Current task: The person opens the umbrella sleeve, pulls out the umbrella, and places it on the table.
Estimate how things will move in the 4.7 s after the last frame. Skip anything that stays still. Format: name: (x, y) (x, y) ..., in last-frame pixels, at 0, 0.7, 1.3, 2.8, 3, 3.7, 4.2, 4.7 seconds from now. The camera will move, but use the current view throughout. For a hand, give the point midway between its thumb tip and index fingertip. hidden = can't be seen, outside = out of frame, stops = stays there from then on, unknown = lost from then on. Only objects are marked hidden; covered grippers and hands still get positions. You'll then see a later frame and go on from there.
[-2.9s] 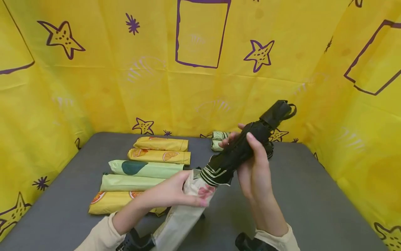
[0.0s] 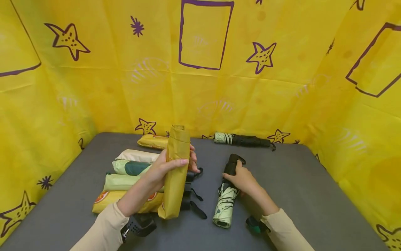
yellow umbrella sleeve: (176, 172) (187, 199) (188, 213) (199, 187) (197, 182) (198, 182) (195, 183) (197, 172)
black and green folded umbrella: hidden (275, 145) (252, 154) hidden (228, 151) (222, 159) (214, 159) (218, 147)
left hand: (188, 154) (209, 185) (210, 205) (214, 178) (210, 182) (204, 187) (203, 181) (198, 177)

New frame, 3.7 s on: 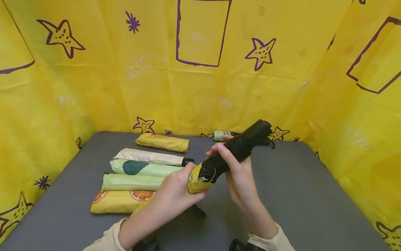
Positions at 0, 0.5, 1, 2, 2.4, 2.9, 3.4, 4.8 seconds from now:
yellow umbrella sleeve: (196, 182) (195, 181) (199, 169) (165, 147) (159, 148) stops
black and green folded umbrella: (219, 162) (212, 161) (217, 147) (190, 153) stops
yellow sleeve with orange print: (162, 142) (162, 142) (162, 142) (162, 142) (168, 139) (182, 125) (166, 157) (184, 205)
black and green folded umbrella: (224, 136) (224, 136) (224, 136) (224, 136) (243, 138) (245, 147) hidden (244, 148)
left hand: (202, 187) (201, 181) (196, 177) (172, 150) (170, 137) (174, 132) (174, 137) (208, 199)
right hand: (216, 143) (196, 156) unknown

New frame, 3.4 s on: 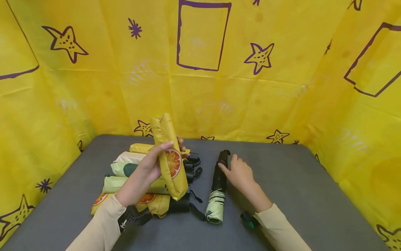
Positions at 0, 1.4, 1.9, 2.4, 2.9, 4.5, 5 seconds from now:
yellow sleeve with orange print: (170, 157) (184, 206) (190, 211) (186, 211) (184, 206) (166, 143) (158, 143)
black and green folded umbrella: hidden (244, 150) (247, 142) (251, 150) (223, 154) (191, 144) (190, 147)
umbrella in light green leaf-print sleeve: (154, 186) (154, 186) (154, 186) (154, 186) (154, 186) (154, 186) (143, 190)
left hand: (175, 139) (208, 200) (214, 190) (213, 187) (211, 187) (164, 142) unknown

